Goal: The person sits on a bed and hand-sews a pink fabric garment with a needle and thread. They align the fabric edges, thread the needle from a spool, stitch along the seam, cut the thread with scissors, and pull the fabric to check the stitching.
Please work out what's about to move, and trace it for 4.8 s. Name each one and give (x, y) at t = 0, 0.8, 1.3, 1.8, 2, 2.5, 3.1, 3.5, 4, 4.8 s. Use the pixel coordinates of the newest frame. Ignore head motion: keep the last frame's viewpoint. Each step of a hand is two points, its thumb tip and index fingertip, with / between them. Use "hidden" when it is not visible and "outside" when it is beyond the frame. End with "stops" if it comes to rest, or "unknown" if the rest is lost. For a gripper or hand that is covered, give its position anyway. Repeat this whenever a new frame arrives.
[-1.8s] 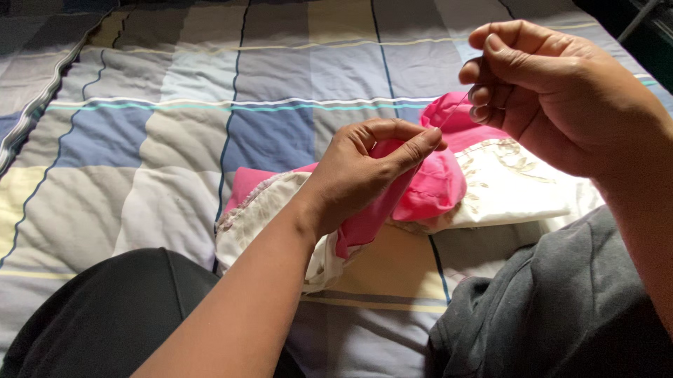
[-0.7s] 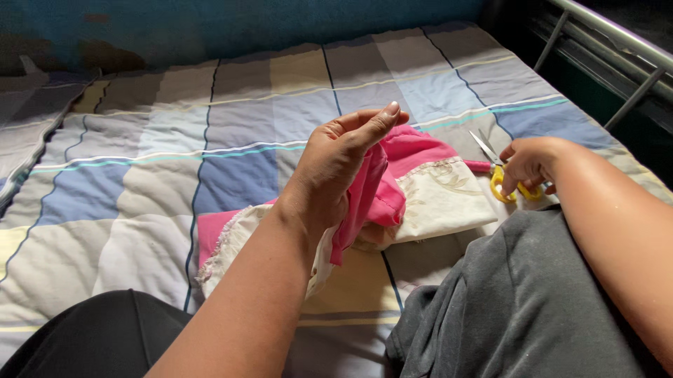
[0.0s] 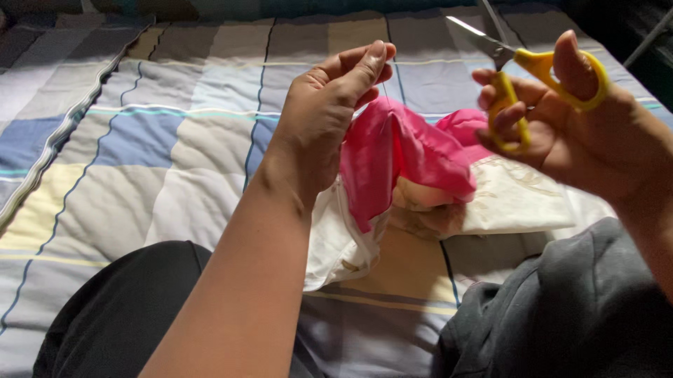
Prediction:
yellow-handled scissors: (515, 65) (370, 164) (335, 141) (333, 134) (330, 132) (335, 132) (330, 133) (327, 132) (335, 127) (481, 153)
pink and white fabric garment: (405, 178) (330, 177) (320, 180) (323, 177) (325, 177) (326, 177) (324, 178) (323, 178) (364, 194) (364, 194)
sewing needle: hidden (245, 62) (252, 72) (258, 80) (261, 84) (266, 88) (265, 88) (265, 87) (266, 85) (284, 66)
left hand: (376, 54)/(389, 54) (271, 58)/(284, 60) (260, 65)/(272, 69) (271, 71)/(286, 76) (276, 78)/(291, 85) (285, 85)/(296, 89) (286, 89)/(295, 88) (286, 94)/(294, 87) (289, 93)/(295, 84) (305, 73)/(323, 68)
right hand: (571, 40)/(485, 81) (398, 155)/(349, 167) (365, 120)/(313, 140) (360, 113)/(316, 135) (355, 108)/(310, 130) (365, 110)/(317, 131) (356, 110)/(307, 134) (351, 110)/(307, 138) (363, 99)/(311, 134) (461, 173)/(491, 139)

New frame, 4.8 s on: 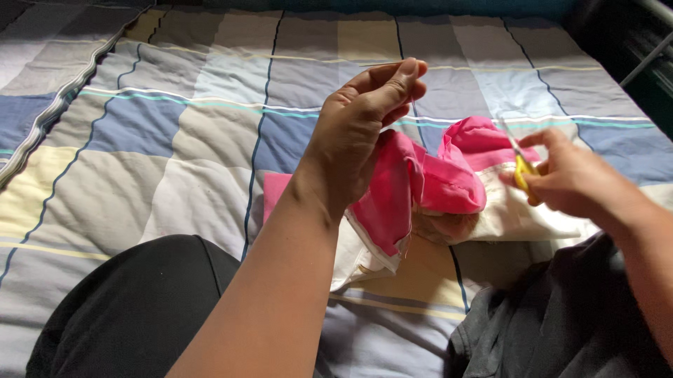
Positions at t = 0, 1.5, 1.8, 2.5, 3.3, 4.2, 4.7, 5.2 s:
yellow-handled scissors: (520, 163) (521, 202) stops
pink thread spool: hidden hidden hidden hidden hidden (560, 180) (522, 108) (508, 80)
sewing needle: (381, 64) (447, 86) (453, 104) (458, 113) (459, 101) (482, 105) (466, 90) (482, 98)
left hand: (408, 73)/(419, 70) (436, 97)/(434, 93) (445, 114)/(440, 114) (455, 120)/(451, 120) (449, 115)/(445, 111) (475, 120)/(470, 117) (463, 108)/(458, 104) (481, 107)/(474, 104)
right hand: (505, 181)/(531, 150) (476, 87)/(461, 66) (487, 93)/(468, 77) (485, 113)/(472, 114) (526, 238)/(525, 235) (546, 194)/(535, 175) (523, 111)/(513, 93) (529, 85)/(514, 62)

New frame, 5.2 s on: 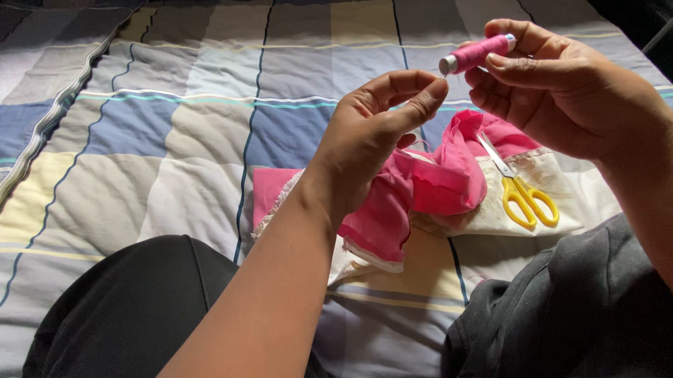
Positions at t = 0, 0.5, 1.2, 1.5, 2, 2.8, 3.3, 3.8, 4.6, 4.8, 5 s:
pink thread spool: (477, 54) (448, 75) (448, 79) (448, 81) (419, 151) (422, 173) stops
sewing needle: (446, 77) (435, 62) (431, 77) hidden hidden (425, 134) (411, 86) (423, 86) (412, 81) (406, 80) (414, 82)
left hand: (440, 88)/(442, 84) (420, 85)/(427, 77) (418, 96)/(424, 92) (421, 150)/(422, 149) (390, 123)/(393, 120) (420, 144)/(418, 144) (412, 104)/(414, 102) (421, 106)/(432, 103) (416, 98)/(418, 98) (410, 97)/(414, 92) (413, 104)/(416, 96)
right hand: (504, 58)/(490, 31) (469, 50)/(448, 84) (447, 88)/(434, 85) (471, 65)/(453, 73) (432, 143)/(422, 150) (549, 89)/(544, 95) (452, 98)/(439, 107) (457, 101)/(447, 88) (446, 103)/(430, 108) (450, 94)/(433, 97) (453, 86)/(439, 88)

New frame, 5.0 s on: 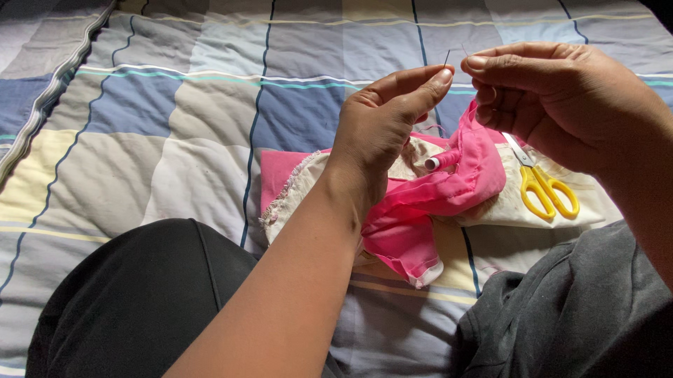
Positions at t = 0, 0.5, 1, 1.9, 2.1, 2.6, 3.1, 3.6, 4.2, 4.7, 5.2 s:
sewing needle: (447, 58) (444, 63) (449, 67) (456, 76) (457, 77) (461, 77) (464, 79) (463, 81) (461, 80) (460, 79) (463, 61)
left hand: (445, 82)/(447, 75) (447, 84)/(448, 79) (451, 87)/(453, 86) (453, 95)/(459, 89) (454, 98)/(458, 90) (455, 98)/(461, 89) (455, 100)/(461, 92) (456, 98)/(463, 88) (457, 89)/(461, 78) (442, 88)/(453, 78) (450, 73)/(454, 68)
right hand: (490, 63)/(473, 66) (486, 70)/(473, 80) (476, 72)/(475, 82) (478, 70)/(470, 85) (478, 70)/(470, 85) (481, 72)/(472, 87) (481, 73)/(473, 85) (481, 68)/(471, 84) (477, 63)/(471, 75) (490, 60)/(481, 72) (485, 74)/(473, 88)

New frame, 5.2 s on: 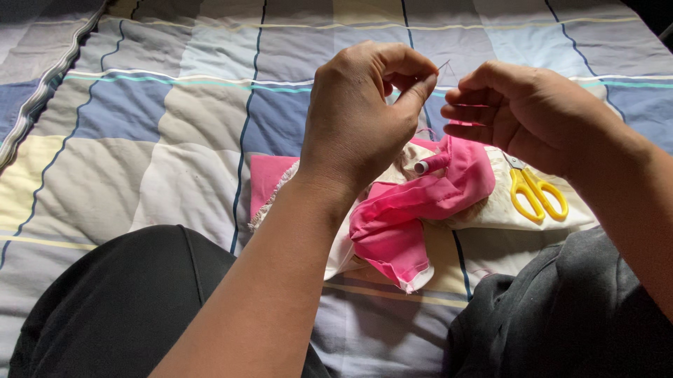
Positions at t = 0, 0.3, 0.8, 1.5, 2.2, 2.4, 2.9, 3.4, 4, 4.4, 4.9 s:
sewing needle: (443, 66) (447, 68) (436, 39) (444, 1) outside outside hidden hidden hidden hidden (484, 71)
left hand: (430, 78)/(434, 73) (434, 65)/(432, 64) (426, 38)/(421, 42) outside outside outside (515, 2)/(496, 11) (471, 57)/(453, 60) (477, 26)/(465, 28) (489, 34)/(479, 27) (430, 136)/(417, 128)
right hand: (468, 77)/(458, 91) (456, 105)/(448, 120) (448, 118)/(443, 132) (421, 146)/(424, 152) (421, 147)/(421, 150) (423, 140)/(424, 144) (418, 141)/(419, 142) (429, 133)/(423, 117) (507, 18)/(489, 12) (504, 17)/(493, 15) (524, 24)/(507, 27)

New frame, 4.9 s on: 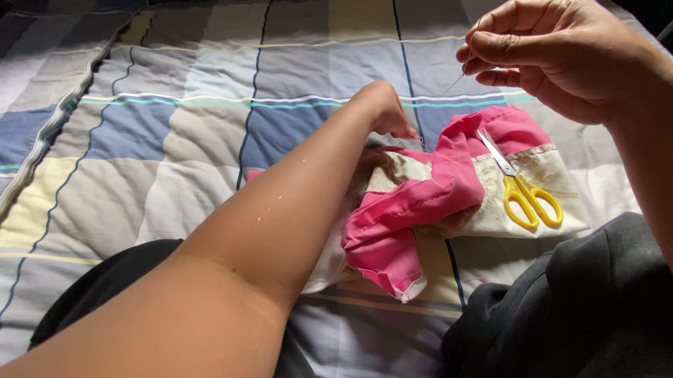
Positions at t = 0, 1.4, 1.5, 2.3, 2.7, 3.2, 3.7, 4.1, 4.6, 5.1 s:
pink thread spool: hidden hidden hidden (330, 128) (281, 160) (222, 227) (167, 297) (113, 323) (31, 318) hidden
sewing needle: (455, 83) hidden hidden hidden (534, 61) (524, 51) (513, 41) (526, 32) (533, 26) (534, 18)
left hand: (416, 145)/(404, 137) (399, 131)/(400, 133) (416, 148)/(417, 145) (340, 100)/(339, 99) (268, 124)/(262, 117) (193, 168)/(187, 158) (154, 259)/(156, 218) (74, 254)/(103, 233) (20, 272)/(4, 243) (37, 277)/outside

